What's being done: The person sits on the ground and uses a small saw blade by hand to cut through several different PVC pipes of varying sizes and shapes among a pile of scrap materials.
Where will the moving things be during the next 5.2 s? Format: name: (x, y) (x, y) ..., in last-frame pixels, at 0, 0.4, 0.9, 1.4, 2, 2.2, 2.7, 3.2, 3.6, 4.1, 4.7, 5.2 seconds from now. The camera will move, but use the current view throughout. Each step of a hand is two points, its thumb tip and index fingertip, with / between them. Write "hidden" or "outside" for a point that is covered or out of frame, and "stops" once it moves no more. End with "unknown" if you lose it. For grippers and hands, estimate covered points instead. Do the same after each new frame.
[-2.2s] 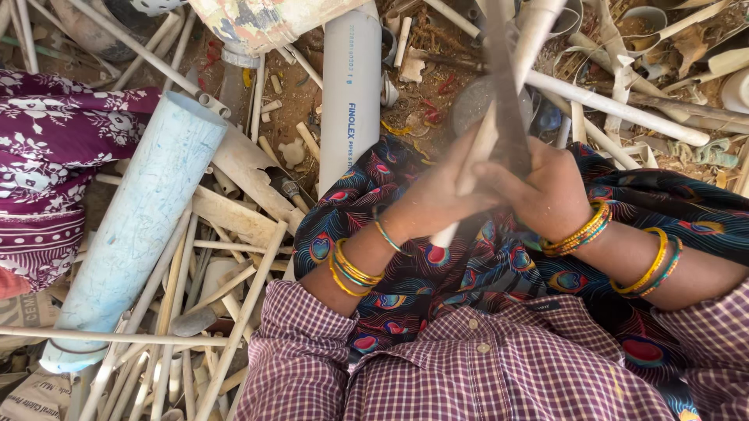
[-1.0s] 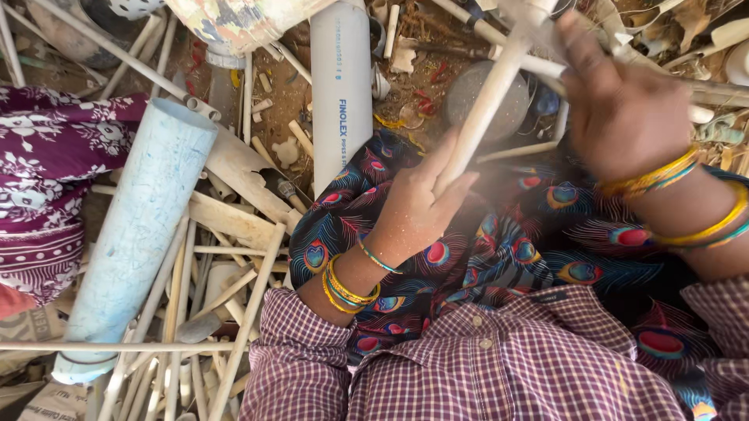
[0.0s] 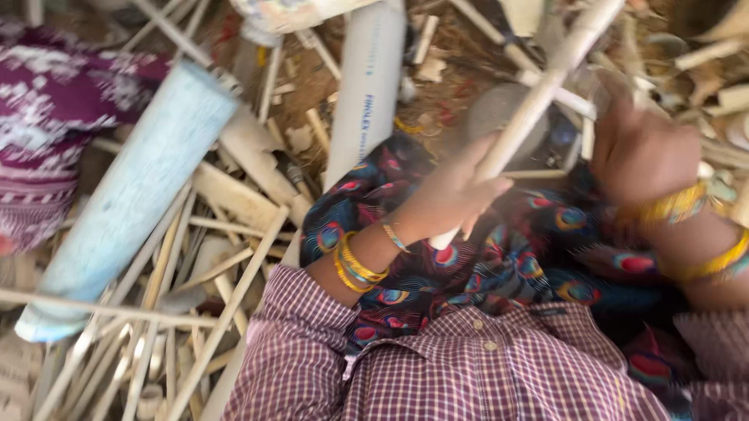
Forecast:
white PVC pipe with curved pink end: (563, 64) (577, 69) (560, 73) (552, 82) (546, 85) (559, 75) (568, 51) (564, 61) (603, 71) (579, 51) (571, 39) (572, 59)
flat metal saw blade: (585, 53) (598, 54) (481, 115) (528, 87) (488, 110) (612, 68) (479, 108) (489, 105) (558, 105) (484, 116) (494, 115) (502, 115)
left hand: (502, 190)/(504, 139) (513, 190)/(528, 171) (509, 188)/(506, 162) (508, 187)/(499, 156) (496, 177)/(495, 141) (497, 184)/(494, 150) (494, 173)/(492, 150) (488, 177)/(489, 144) (510, 190)/(509, 159) (486, 178)/(487, 154) (494, 175)/(492, 152) (497, 184)/(499, 151)
right hand: (602, 116)/(601, 93) (611, 147)/(622, 133) (565, 157)/(567, 153) (570, 139)/(563, 119) (559, 153)/(553, 123) (612, 92)/(627, 76) (554, 152)/(549, 139) (549, 148)/(552, 130) (595, 147)/(582, 130) (556, 161)/(554, 141) (576, 127)/(582, 122) (563, 160)/(561, 136)

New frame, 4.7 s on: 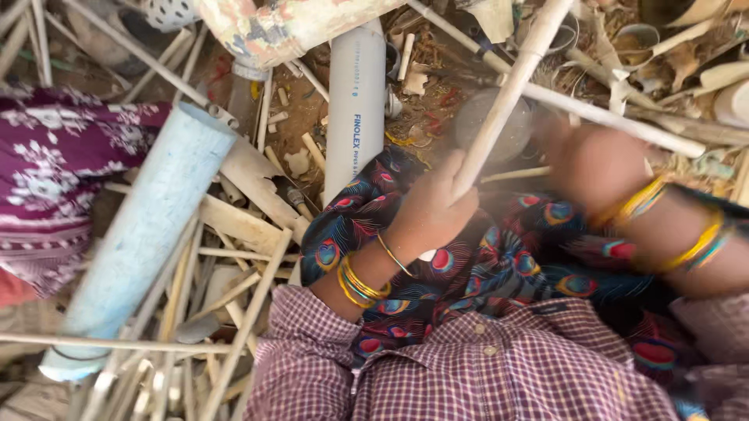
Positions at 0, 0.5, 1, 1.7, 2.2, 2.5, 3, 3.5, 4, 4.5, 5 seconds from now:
white PVC pipe with curved pink end: (529, 58) (534, 75) (533, 85) (518, 95) (518, 95) (517, 89) (522, 104) (522, 119) (540, 121) (527, 122) (523, 131)
flat metal saw blade: (470, 131) (478, 130) (506, 57) (445, 144) (497, 78) (510, 81) (533, 86) (484, 138) (578, 77) (569, 105) (559, 133)
left hand: (473, 189)/(468, 167) (477, 196)/(477, 165) (479, 202)/(492, 149) (483, 177)/(483, 152) (478, 182)/(473, 153) (480, 184)/(475, 151) (489, 188)/(483, 158) (491, 192)/(487, 156) (507, 205)/(509, 152) (516, 192)/(502, 137) (513, 192)/(510, 134)
right hand: (548, 137)/(554, 132) (541, 169)/(536, 146) (562, 120)/(572, 104) (526, 171)/(527, 168) (542, 143)/(549, 137) (542, 153)/(550, 149) (553, 130)/(572, 135) (532, 181)/(539, 172) (596, 140)/(601, 143) (566, 166)/(571, 158) (574, 164)/(582, 170)

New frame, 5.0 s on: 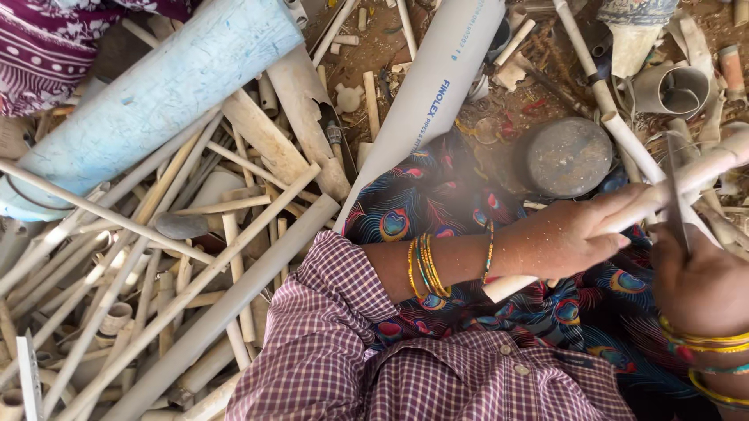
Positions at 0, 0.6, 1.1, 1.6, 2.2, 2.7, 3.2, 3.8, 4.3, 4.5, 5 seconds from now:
white PVC pipe with curved pink end: (679, 185) (715, 188) (619, 131) (615, 152) (625, 134) (622, 141) (609, 153) (617, 158) (612, 158) (617, 160) (619, 155)
flat metal saw blade: (676, 193) outside outside (618, 111) (650, 105) (611, 107) (645, 109) (682, 112) (616, 121) (593, 124) (635, 112)
left hand: (631, 243)/(656, 180) (621, 229)/(679, 181) (594, 160)/(602, 119) (606, 183)/(612, 152) (621, 166)/(628, 151) (614, 171)/(621, 156) (606, 177)/(605, 176) (606, 192)/(616, 169) (596, 193)/(612, 150) (606, 194)/(642, 145) (609, 184)/(619, 136)
right hand: (681, 233)/(678, 239) (668, 211)/(680, 221) outside (661, 201)/(660, 155) (661, 177)/(669, 143) (671, 181)/(663, 141) (704, 171)/(723, 154) (685, 168)/(695, 147) (658, 186)/(666, 155) (658, 194)/(669, 164) (659, 186)/(664, 167)

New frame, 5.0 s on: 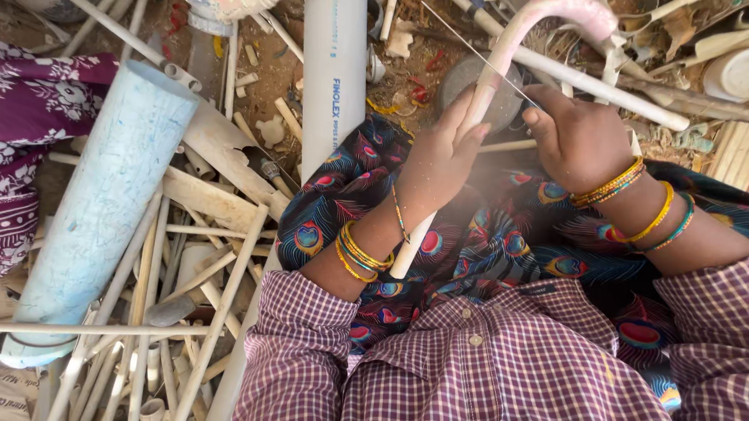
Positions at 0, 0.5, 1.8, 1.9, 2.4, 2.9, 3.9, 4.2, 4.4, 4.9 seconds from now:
white PVC pipe with curved pink end: (482, 98) (488, 102) (487, 101) (486, 107) (487, 105) (497, 97) (519, 87) (519, 83) (514, 78) (510, 84)
flat metal saw blade: (477, 54) (476, 67) (473, 47) hidden hidden hidden (509, 44) (540, 18) outside (503, 38)
left hand: (485, 128)/(475, 81) (490, 136)/(482, 84) (486, 136)/(500, 74) (485, 138)/(497, 79) (482, 138)/(501, 65) (487, 143)/(483, 84) (486, 144)/(492, 79) (468, 135)/(498, 80) (455, 132)/(497, 79) (450, 129)/(493, 85)
right hand: (526, 114)/(529, 92) (537, 109)/(536, 91) (537, 97)/(541, 102) (548, 79)/(552, 89) (550, 86)/(545, 84) (569, 59)/(560, 75) (571, 101)/(565, 103) (597, 88)/(588, 98) (603, 75)/(584, 98) (577, 106)/(573, 113)

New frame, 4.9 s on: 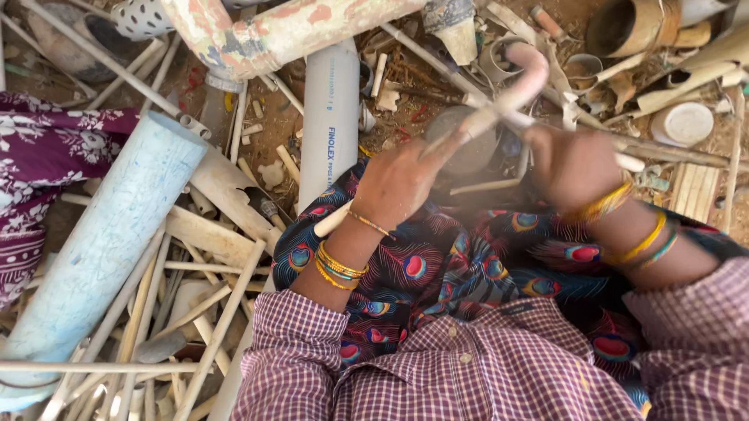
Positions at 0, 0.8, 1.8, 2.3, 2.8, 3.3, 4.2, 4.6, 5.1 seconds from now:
white PVC pipe with curved pink end: (476, 124) (453, 129) (463, 129) (461, 131) (460, 132) (458, 131) (438, 123) (442, 122) (444, 130)
flat metal saw blade: (474, 89) (468, 110) (442, 88) (461, 83) (482, 76) (504, 68) (491, 56) (418, 87) (448, 80)
left hand: (429, 162)/(461, 124) (454, 160)/(443, 111) (464, 165)/(456, 109) (462, 165)/(458, 109) (461, 164)/(457, 112) (457, 160)/(462, 118) (433, 146)/(446, 114) (435, 145)/(449, 117) (436, 152)/(447, 121)
right hand: (540, 145)/(538, 151) (502, 148)/(503, 134) (504, 137)/(518, 141) (502, 128)/(516, 125) (501, 121)/(511, 115) (509, 114)/(511, 106) (495, 92)/(514, 104) (475, 138)/(490, 132) (510, 121)/(512, 116)

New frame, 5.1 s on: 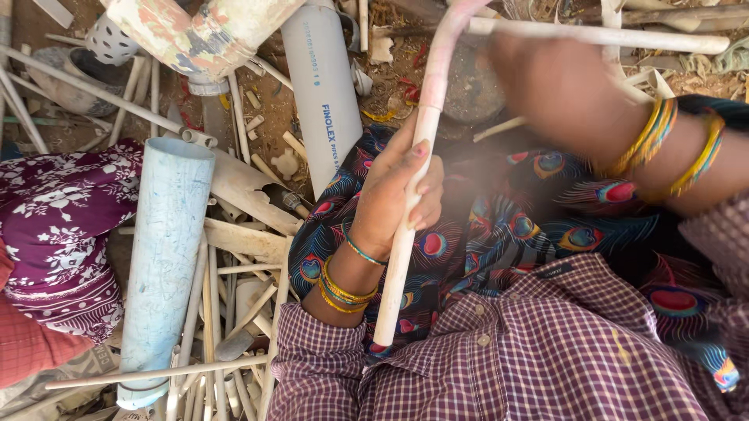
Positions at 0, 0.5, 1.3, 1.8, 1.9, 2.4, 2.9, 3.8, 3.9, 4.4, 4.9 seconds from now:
white PVC pipe with curved pink end: (428, 117) (430, 120) (435, 123) (444, 118) (437, 116) (435, 117) (432, 116) (429, 110) (430, 114) stops
flat metal saw blade: (424, 48) (462, 29) (477, 29) (429, 89) (425, 69) (413, 52) (427, 62) (430, 43) (452, 44) (414, 68) (494, 9)
left hand: (423, 149)/(432, 101) (433, 158)/(432, 106) (443, 163)/(434, 104) (451, 154)/(445, 95) (447, 155)/(439, 95) (441, 154)/(434, 95) (435, 153)/(437, 95) (428, 147)/(432, 89) (431, 149)/(435, 91) (439, 141)/(441, 94) (434, 152)/(442, 94)
right hand: (512, 74)/(514, 68) (485, 66)/(510, 58) (496, 59)/(517, 44) (485, 127)/(508, 120) (475, 123)/(500, 118) (487, 102)/(510, 95) (481, 107)/(507, 102) (490, 104)/(507, 103) (492, 92)/(512, 92) (473, 111)/(489, 104) (516, 60)/(533, 71)

